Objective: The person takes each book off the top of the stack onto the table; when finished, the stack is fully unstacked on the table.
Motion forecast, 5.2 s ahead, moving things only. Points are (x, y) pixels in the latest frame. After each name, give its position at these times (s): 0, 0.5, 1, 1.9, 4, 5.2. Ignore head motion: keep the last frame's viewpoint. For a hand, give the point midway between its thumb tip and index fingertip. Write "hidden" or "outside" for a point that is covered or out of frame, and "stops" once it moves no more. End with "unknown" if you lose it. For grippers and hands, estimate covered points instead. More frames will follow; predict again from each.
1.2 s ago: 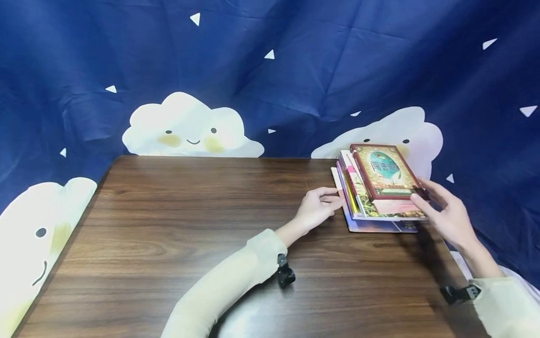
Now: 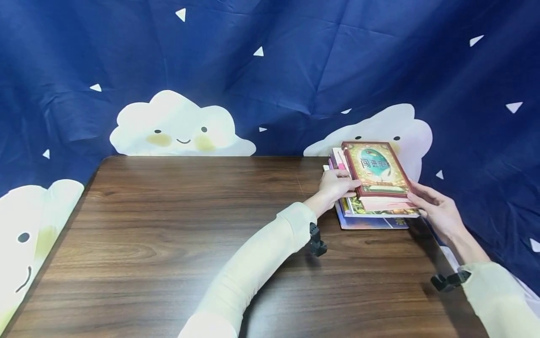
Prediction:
dark red book with ornate gold and teal cover: (376, 168) (376, 167) (375, 168) (362, 171) (304, 190) (304, 190)
pink Journey to the West book: (386, 202) (386, 202) (386, 202) (386, 202) (372, 179) (354, 209)
left hand: (362, 177) (363, 180) (364, 179) (349, 179) (347, 188) (336, 222)

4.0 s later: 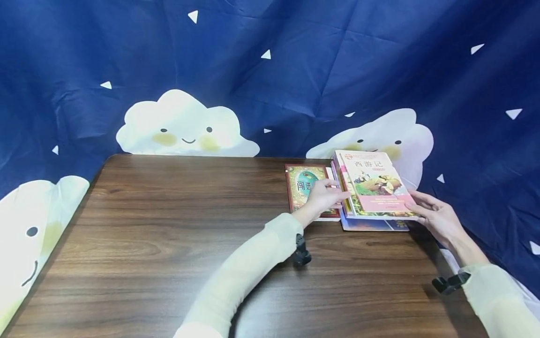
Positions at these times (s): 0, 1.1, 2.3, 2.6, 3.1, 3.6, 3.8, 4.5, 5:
pink Journey to the West book: (375, 180) (357, 210) (391, 285) stops
white and pink fables book with lion cover: (358, 206) (358, 206) (358, 206) (358, 206) (374, 183) (368, 182) (353, 178) (267, 175) (258, 188)
left hand: (350, 189) (339, 223) (372, 292) (360, 237) (356, 191) (350, 188) (335, 183) (250, 180) (242, 193)

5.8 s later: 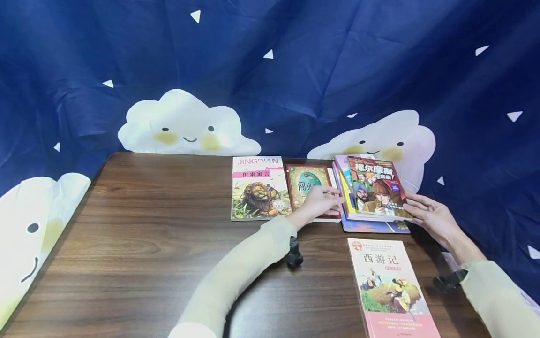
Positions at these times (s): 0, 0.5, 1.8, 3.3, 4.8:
Sherlock Holmes comic book: (377, 188) (378, 187) (326, 230) (323, 270) (323, 270)
lavender book with blue sea picture: hidden hidden (367, 182) (367, 182) (321, 188)
left hand: (348, 196) (364, 194) (313, 244) (348, 196) (309, 195)
right hand: (411, 201) (411, 201) (404, 201) (404, 203) (399, 199)

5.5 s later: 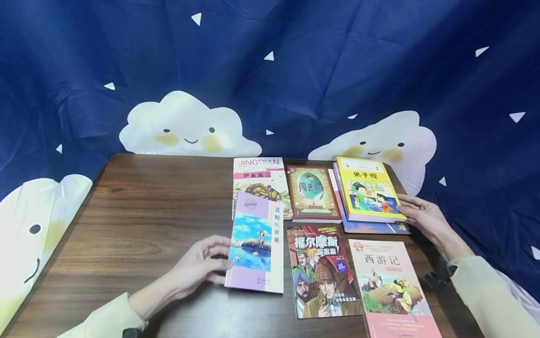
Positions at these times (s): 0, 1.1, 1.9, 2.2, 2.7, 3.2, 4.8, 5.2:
lavender book with blue sea picture: (256, 242) (258, 268) stops
yellow picture book: (369, 188) (369, 188) (369, 188) (369, 188) (364, 189) (336, 182) (201, 185) (200, 188)
left hand: (240, 255) (287, 227) (350, 195) (354, 197) (348, 198) (323, 185) (182, 194) (195, 188)

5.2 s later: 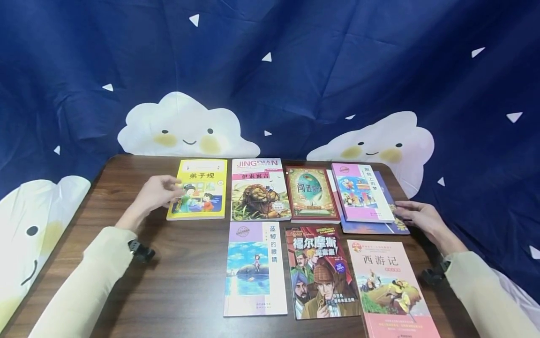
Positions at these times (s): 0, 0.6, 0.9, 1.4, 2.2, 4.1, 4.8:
pink-purple book with colorful cartoon picture: (361, 192) (361, 192) (361, 192) (361, 192) (340, 190) (143, 188) (143, 188)
left hand: (194, 188) (315, 192) (341, 198) (350, 200) (330, 194) (129, 188) (279, 182)

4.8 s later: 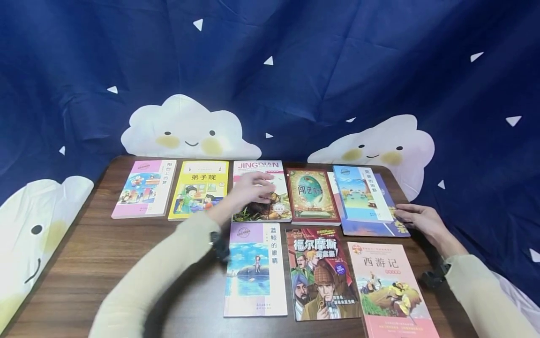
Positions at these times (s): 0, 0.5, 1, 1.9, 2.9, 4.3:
light blue book with white title strip: (362, 193) (362, 193) (361, 193) (365, 191) (333, 188) hidden
left hand: (280, 183) (340, 197) (351, 201) (356, 199) (323, 193) unknown

